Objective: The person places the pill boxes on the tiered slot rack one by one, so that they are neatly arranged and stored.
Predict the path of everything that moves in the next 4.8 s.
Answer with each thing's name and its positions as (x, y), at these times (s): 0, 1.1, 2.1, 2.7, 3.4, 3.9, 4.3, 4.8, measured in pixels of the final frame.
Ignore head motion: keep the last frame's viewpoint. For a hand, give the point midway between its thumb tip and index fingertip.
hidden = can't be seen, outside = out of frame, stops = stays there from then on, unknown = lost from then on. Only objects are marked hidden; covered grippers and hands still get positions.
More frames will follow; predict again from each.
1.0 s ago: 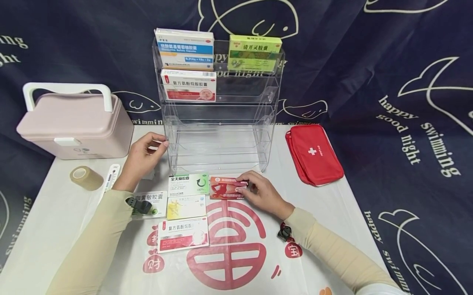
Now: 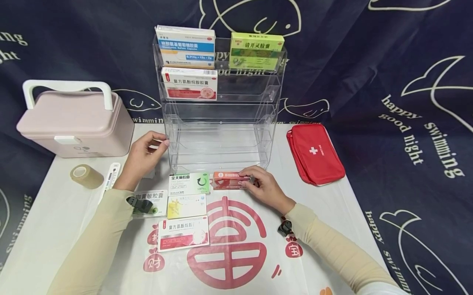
red pill box: (231, 180) (255, 99) (257, 65) (256, 73) (254, 83) stops
right hand: (245, 181) (277, 94) (274, 57) (274, 66) (270, 74) (272, 75) (271, 80) (252, 134)

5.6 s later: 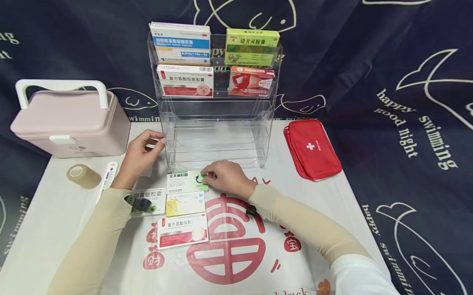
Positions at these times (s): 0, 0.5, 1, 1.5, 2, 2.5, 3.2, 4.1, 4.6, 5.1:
white and green pill box: (187, 181) (191, 182) (210, 182) (212, 182) (212, 182) (211, 182) (210, 185) (211, 180) (207, 175) (198, 137)
right hand: (206, 178) (210, 182) (229, 182) (229, 179) (230, 180) (228, 178) (227, 181) (228, 180) (226, 173) (219, 133)

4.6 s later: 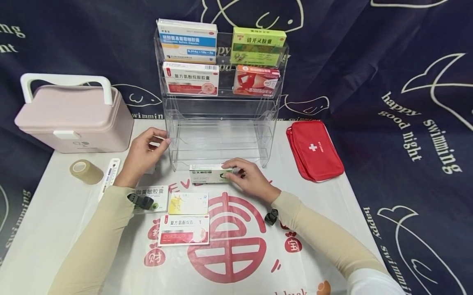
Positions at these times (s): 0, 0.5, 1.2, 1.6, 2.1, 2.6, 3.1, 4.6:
white and green pill box: (211, 174) (203, 136) (189, 98) (190, 103) (190, 106) (190, 110) stops
right hand: (229, 172) (223, 132) (210, 95) (208, 98) (208, 102) (208, 106) (208, 108) (203, 200)

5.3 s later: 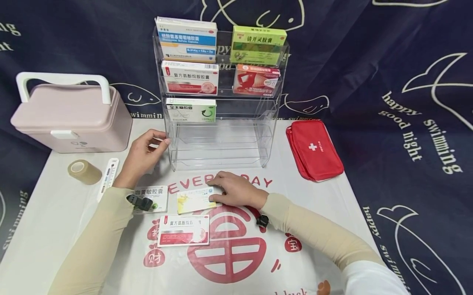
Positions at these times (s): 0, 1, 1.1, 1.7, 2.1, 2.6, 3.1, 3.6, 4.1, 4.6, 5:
white and yellow pill box: (197, 200) (203, 199) (203, 199) (208, 190) (211, 184) (213, 178) (227, 145) (242, 105) (249, 94) (251, 100) (250, 104)
right hand: (212, 192) (216, 192) (215, 192) (220, 183) (224, 181) (227, 176) (242, 142) (262, 102) (268, 90) (267, 95) (265, 100)

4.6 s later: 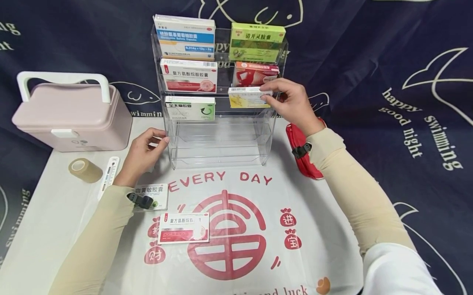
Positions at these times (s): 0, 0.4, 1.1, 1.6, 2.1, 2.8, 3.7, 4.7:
white and yellow pill box: (250, 98) (249, 102) (249, 106) stops
right hand: (266, 93) (264, 97) (266, 101) (268, 100) (267, 101) (266, 102) (221, 178) (205, 211)

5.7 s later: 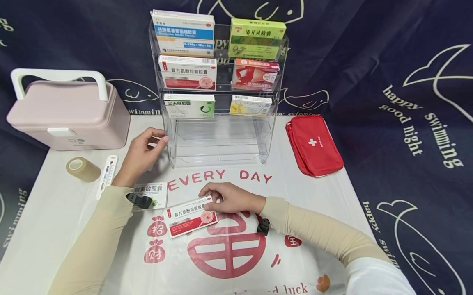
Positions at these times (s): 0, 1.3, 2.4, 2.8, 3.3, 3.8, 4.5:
white and red pill box: (191, 216) (196, 192) (198, 188) (200, 180) (204, 137) (197, 120) (191, 126)
right hand: (206, 204) (216, 189) (217, 184) (219, 176) (227, 134) (219, 114) (212, 120)

